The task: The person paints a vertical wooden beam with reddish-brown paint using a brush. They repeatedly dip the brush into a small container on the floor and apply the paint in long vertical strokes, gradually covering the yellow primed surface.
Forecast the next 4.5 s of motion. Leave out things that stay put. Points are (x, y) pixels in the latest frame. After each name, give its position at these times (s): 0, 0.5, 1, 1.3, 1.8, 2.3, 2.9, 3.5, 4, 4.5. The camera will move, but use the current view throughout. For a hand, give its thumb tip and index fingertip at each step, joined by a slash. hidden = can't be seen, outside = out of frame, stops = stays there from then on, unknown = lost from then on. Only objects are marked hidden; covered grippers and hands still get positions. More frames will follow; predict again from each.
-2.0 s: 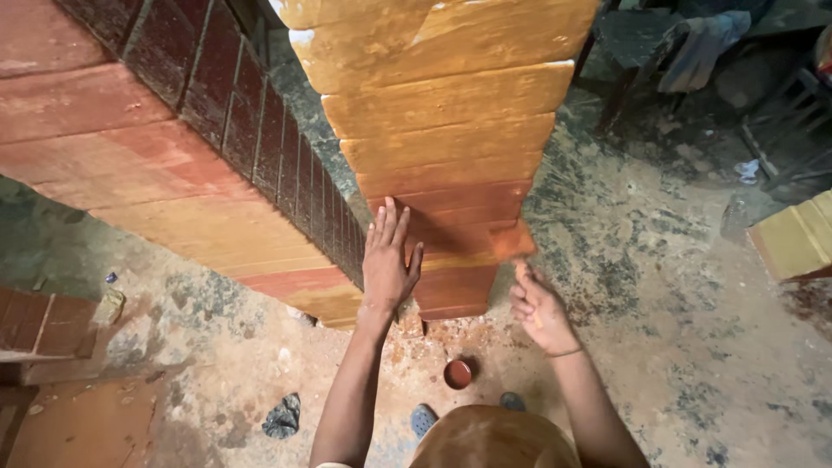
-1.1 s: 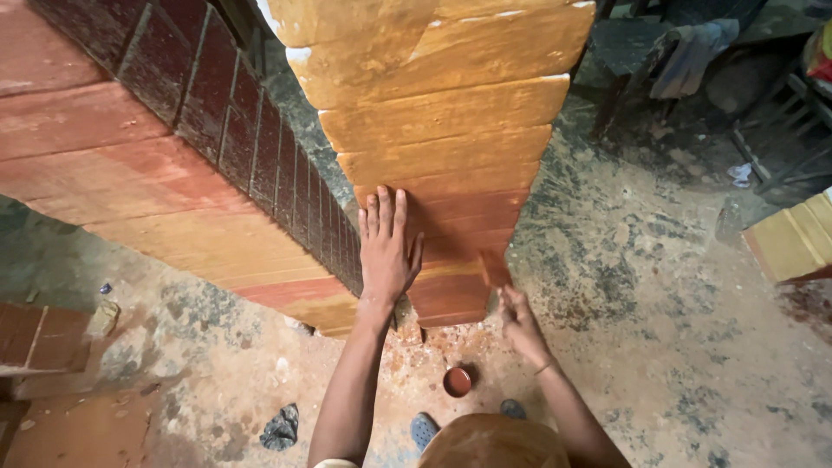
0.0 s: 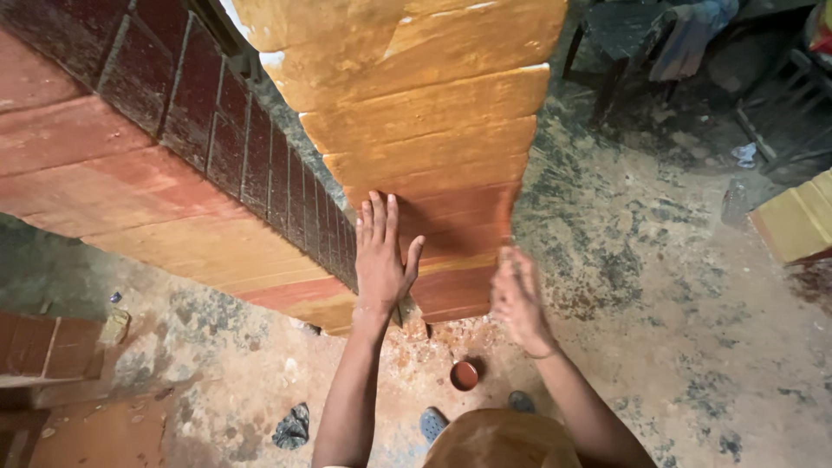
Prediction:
paint-covered flat brush: (506, 227) (577, 233) (477, 238) (567, 227) (453, 245) (541, 229) (581, 232) (466, 246) (562, 227) (500, 224)
left hand: (420, 236)/(389, 196) (415, 236)/(390, 199) (412, 236)/(390, 199) (414, 236)/(388, 198) (413, 236)/(389, 199) (417, 239)/(391, 201) (416, 239)/(390, 201) (413, 245)/(390, 204) (409, 258)/(390, 215) (393, 256)/(371, 221)
right hand: (509, 272)/(504, 254) (576, 257)/(574, 248) (498, 278)/(486, 263) (566, 261)/(567, 249) (485, 289)/(473, 271) (544, 266)/(543, 251) (571, 263)/(579, 252) (485, 289)/(477, 271) (559, 258)/(560, 244) (514, 266)/(511, 252)

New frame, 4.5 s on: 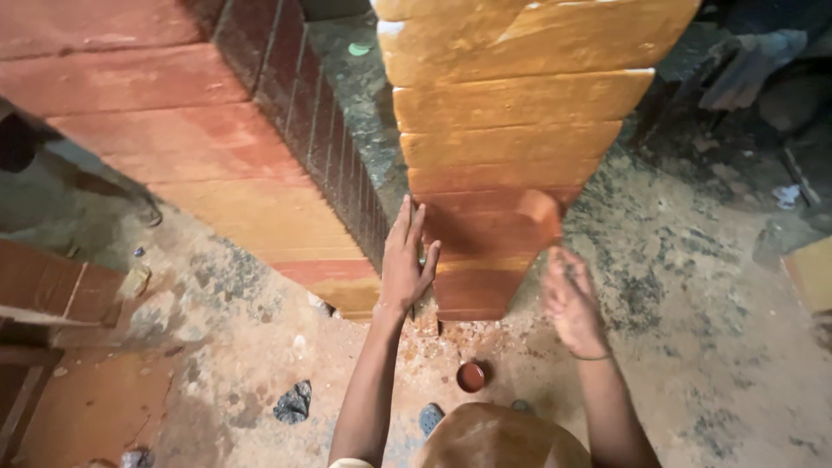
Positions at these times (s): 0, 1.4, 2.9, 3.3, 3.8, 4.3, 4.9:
paint-covered flat brush: (547, 225) (428, 254) (563, 249) (449, 250) (636, 249) (452, 261) (520, 236)
left hand: (436, 243)/(420, 206) (392, 231)/(380, 202) (422, 238)/(408, 213) (397, 234)/(401, 213) (422, 238)/(410, 210) (416, 252)/(412, 227) (464, 241)/(441, 212)
right hand: (557, 268)/(554, 254) (435, 288)/(433, 276) (559, 285)/(560, 271) (461, 288)/(460, 274) (615, 275)/(621, 263) (472, 305)/(469, 285) (523, 280)/(529, 256)

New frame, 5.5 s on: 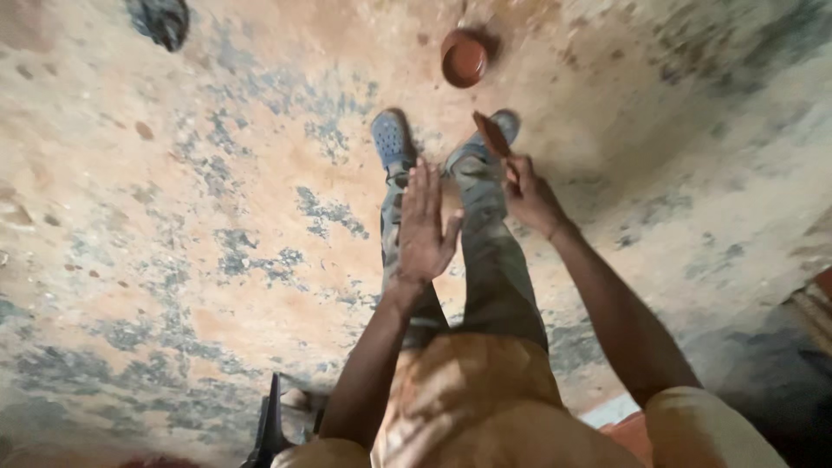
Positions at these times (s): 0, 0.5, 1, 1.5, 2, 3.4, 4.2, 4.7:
paint-covered flat brush: (495, 140) (490, 135) (485, 131) (481, 204) (488, 255) (607, 177) (526, 176) (435, 203)
left hand: (461, 209)/(430, 164) (461, 236)/(428, 196) (439, 252)/(407, 218) (424, 287)/(395, 263) (421, 271)/(397, 250) (401, 165)/(394, 130) (390, 172)/(376, 136) (415, 172)/(400, 139)
right hand: (507, 183)/(511, 163) (495, 48)/(495, 32) (500, 167)/(500, 149) (507, 237)/(499, 222) (512, 290)/(504, 275) (588, 226)/(599, 201) (537, 226)/(537, 204) (444, 240)/(446, 232)

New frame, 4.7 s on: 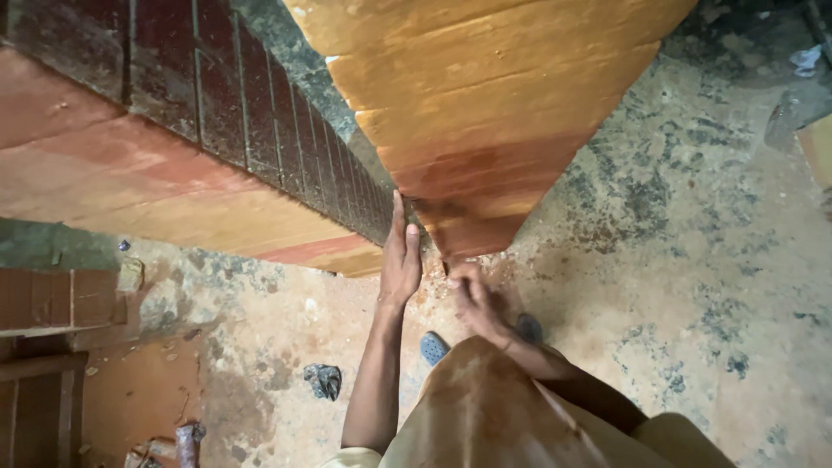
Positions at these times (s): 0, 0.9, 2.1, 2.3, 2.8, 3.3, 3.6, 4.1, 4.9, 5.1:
paint-covered flat brush: (439, 247) (475, 244) (428, 255) (478, 234) (512, 232) (516, 229) (522, 234) (511, 231) (461, 239) (542, 235)
left hand: (414, 223)/(394, 193) (415, 229)/(400, 200) (410, 236)/(395, 208) (410, 235)/(395, 213) (418, 229)/(421, 214) (411, 231)/(413, 217) (414, 231)/(420, 213) (399, 229)/(405, 216) (373, 245)/(376, 235) (388, 235)/(394, 221)
right hand: (455, 283)/(455, 274) (471, 271)/(475, 263) (448, 286)/(444, 274) (491, 258)/(490, 250) (507, 251)/(505, 245) (522, 250)/(521, 245) (518, 256)/(521, 247) (514, 254)/(516, 249) (476, 264)/(474, 253) (540, 263)/(537, 253)

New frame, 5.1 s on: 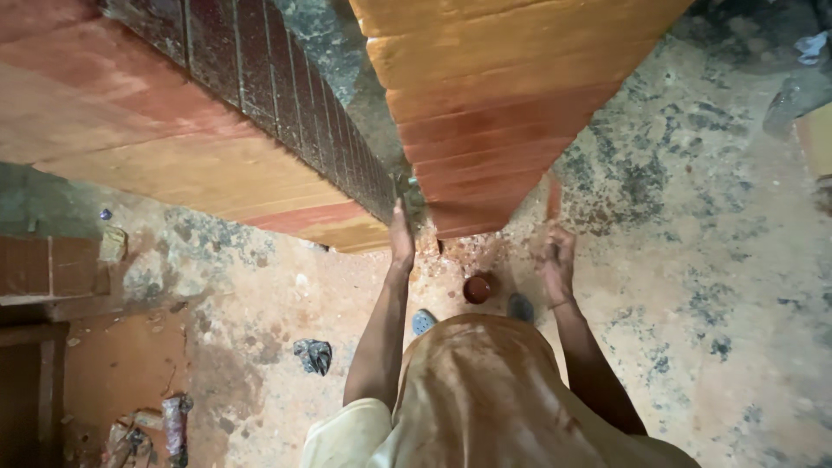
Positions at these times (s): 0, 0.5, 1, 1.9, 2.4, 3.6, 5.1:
paint-covered flat brush: (554, 208) (413, 239) (554, 217) (542, 193) (513, 203) (568, 152) (478, 197)
left hand: (395, 203)/(401, 191) (378, 208)/(381, 194) (398, 207)/(405, 194) (409, 201)/(411, 179) (394, 197)/(387, 167) (416, 191)/(398, 155) (400, 203)/(404, 168)
right hand: (550, 236)/(548, 227) (419, 253)/(420, 245) (538, 237)/(548, 223) (552, 226)/(546, 212) (528, 251)/(528, 228) (588, 237)/(589, 200) (487, 250)/(489, 223)

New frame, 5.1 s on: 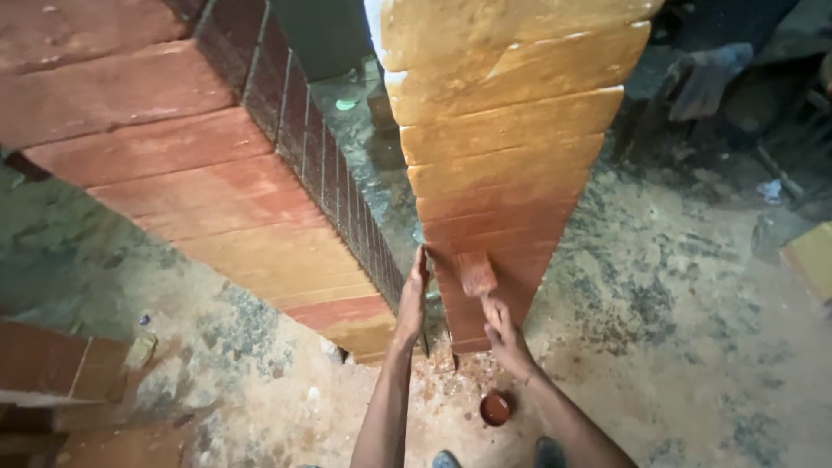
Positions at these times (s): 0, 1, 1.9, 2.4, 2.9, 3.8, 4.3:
paint-covered flat brush: (478, 279) (453, 272) (494, 225) (506, 277) (528, 247) (555, 245) (552, 257)
left hand: (413, 272)/(419, 248) (407, 249)/(418, 224) (410, 255)/(416, 226) (447, 263)/(429, 233) stops
right hand: (485, 327)/(488, 303) (462, 313)/(464, 293) (500, 289)/(508, 262) (514, 310)/(514, 289) (533, 294)/(539, 275) (558, 292)/(566, 269) (561, 296)/(559, 275)

